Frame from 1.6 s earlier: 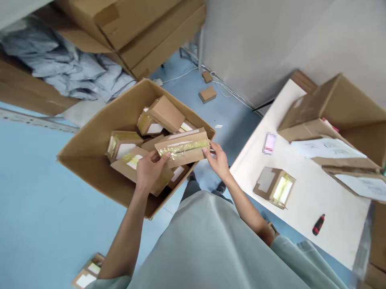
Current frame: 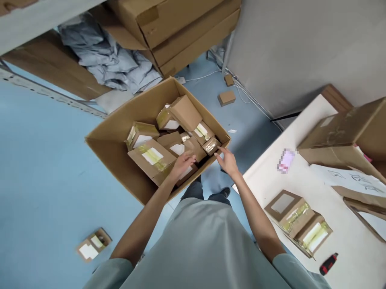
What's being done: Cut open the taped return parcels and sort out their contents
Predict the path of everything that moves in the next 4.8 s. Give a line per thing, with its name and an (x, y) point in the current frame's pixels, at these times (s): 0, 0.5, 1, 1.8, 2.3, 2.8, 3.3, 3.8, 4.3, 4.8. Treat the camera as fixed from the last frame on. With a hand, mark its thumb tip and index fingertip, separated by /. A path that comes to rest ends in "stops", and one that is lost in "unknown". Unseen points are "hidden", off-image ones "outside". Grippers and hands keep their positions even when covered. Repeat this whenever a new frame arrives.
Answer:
long taped parcel with white end label: (209, 147) (190, 140) (189, 140) (239, 177) (316, 229) (296, 204) (277, 189) (273, 187) (280, 195) (305, 208)
larger plain brown parcel: (185, 113) (185, 114) (178, 111) (252, 146) (338, 201) (335, 220) (331, 215) outside (345, 250) (350, 255)
left hand: (196, 156)/(193, 151) (181, 119)/(170, 106) (168, 117)/(156, 104) (233, 176)/(218, 150) (324, 230)/(303, 191) (313, 219)/(311, 200) (286, 208)/(296, 190) (276, 204)/(287, 194) (284, 204)/(289, 182) (310, 212)/(299, 196)
right hand: (215, 153)/(215, 147) (188, 128)/(190, 128) (193, 129)/(194, 127) (311, 195)/(300, 156) outside (367, 243)/(371, 228) (327, 230)/(354, 213) (374, 251)/outside (334, 250)/(360, 262) (333, 249)/(347, 255)

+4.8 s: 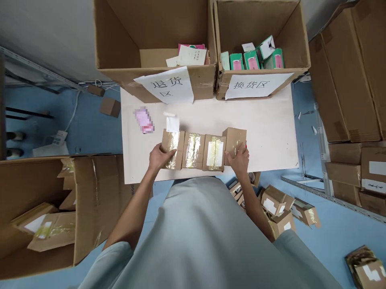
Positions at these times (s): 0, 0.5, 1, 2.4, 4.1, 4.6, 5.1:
long taped parcel with white end label: (172, 149) (187, 127) hidden (175, 154) (183, 152) stops
small parcel with yellow tape seam: (193, 151) (207, 127) (215, 116) stops
small parcel with yellow tape over white label: (214, 153) (228, 126) (235, 112) stops
larger plain brown parcel: (235, 144) (248, 117) (256, 108) stops
left hand: (176, 149)/(166, 143) (192, 129)/(175, 122) unknown
right hand: (225, 152)/(242, 143) (234, 123)/(252, 113) (224, 121)/(234, 109) (199, 148)/(211, 140) (200, 147)/(199, 150) (202, 149)/(199, 146) (198, 151)/(195, 148)

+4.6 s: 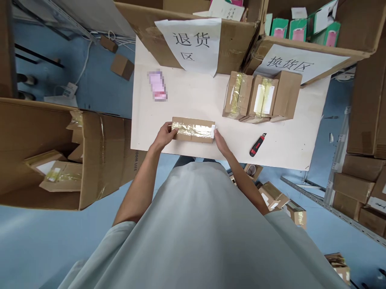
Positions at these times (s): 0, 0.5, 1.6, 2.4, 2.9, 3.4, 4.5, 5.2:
long taped parcel with white end label: (193, 130) (192, 131) (190, 133) (202, 139) (190, 136) (169, 135) (193, 146) (191, 124)
left hand: (181, 128)/(176, 124) (179, 130)/(178, 127) (173, 136)/(172, 132) (192, 147)/(196, 140) (175, 136)/(170, 138) unknown
right hand: (215, 129)/(210, 126) (211, 130)/(207, 127) (206, 136)/(208, 132) (221, 143)/(215, 142) (206, 136)/(207, 137) (165, 146)/(166, 138) (209, 154)/(212, 149) (212, 120)/(213, 124)

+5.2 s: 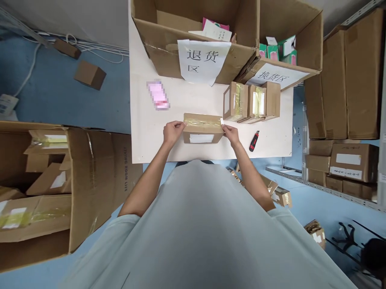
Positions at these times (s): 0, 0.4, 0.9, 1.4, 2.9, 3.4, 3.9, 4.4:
long taped parcel with white end label: (203, 128) (202, 133) stops
small parcel with yellow tape seam: (236, 102) (236, 102) (236, 102) (236, 100) (246, 99) stops
small parcel with yellow tape over white label: (257, 103) (257, 103) (257, 103) (261, 98) (267, 98) stops
larger plain brown parcel: (272, 100) (272, 100) (272, 100) (277, 97) (283, 98) stops
red and black utility knife: (254, 141) (254, 141) (254, 141) (254, 141) (238, 137) (200, 137) (193, 135) (192, 136)
left hand: (185, 124)/(185, 126) (186, 133)/(184, 132) (188, 134)/(181, 122) (231, 111)/(224, 104) (187, 136)/(183, 130) (186, 138)/(187, 132) stops
right hand: (221, 122)/(219, 126) (219, 131)/(219, 133) (245, 132)/(245, 131) (256, 115)/(273, 109) (235, 137)/(232, 135) (201, 138)/(199, 135) (197, 137)/(195, 135) (197, 137)/(194, 136)

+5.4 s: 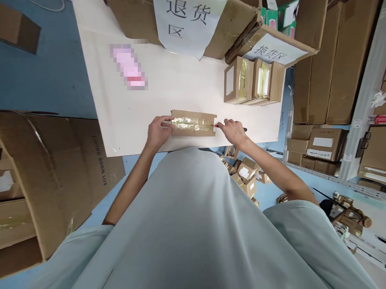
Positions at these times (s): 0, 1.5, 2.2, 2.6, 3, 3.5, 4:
long taped parcel with white end label: (194, 124) (190, 124) (185, 123) (198, 125) (202, 121) (199, 121) (199, 120)
red and black utility knife: (228, 127) (223, 126) (208, 120) (202, 117) (205, 130) (189, 128) (186, 124)
left hand: (173, 126)/(174, 119) (171, 124)/(167, 119) (169, 115)/(164, 119) (183, 121)/(184, 122) (192, 112)/(190, 111) (189, 112)/(188, 110) (188, 111)/(187, 109)
right hand: (226, 127)/(220, 126) (216, 128)/(209, 126) (202, 123)/(193, 121) (199, 121)/(192, 117) (203, 134)/(200, 126) (189, 132)/(191, 122) (187, 129)/(189, 120)

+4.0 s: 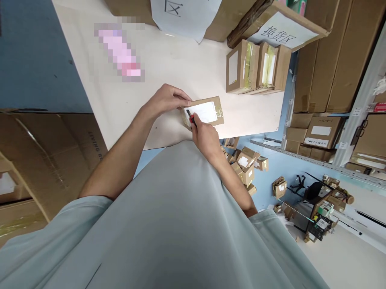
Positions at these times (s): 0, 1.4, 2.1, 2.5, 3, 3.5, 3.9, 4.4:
red and black utility knife: (193, 120) (196, 133) (222, 126) (229, 120) (226, 116) (225, 118) (226, 118) (223, 113)
left hand: (193, 105)/(190, 103) (195, 109)/(192, 108) (197, 105)/(194, 102) (224, 114)/(220, 107) (225, 113)/(220, 104) (222, 119)/(220, 109) (223, 123)/(222, 112) (221, 120)/(222, 110)
right hand: (193, 124)/(193, 114) (204, 145)/(197, 130) (224, 130)/(218, 120) (231, 123)/(224, 117) (228, 118)/(222, 111) (227, 121)/(223, 113) (228, 121)/(224, 113) (226, 122)/(221, 106)

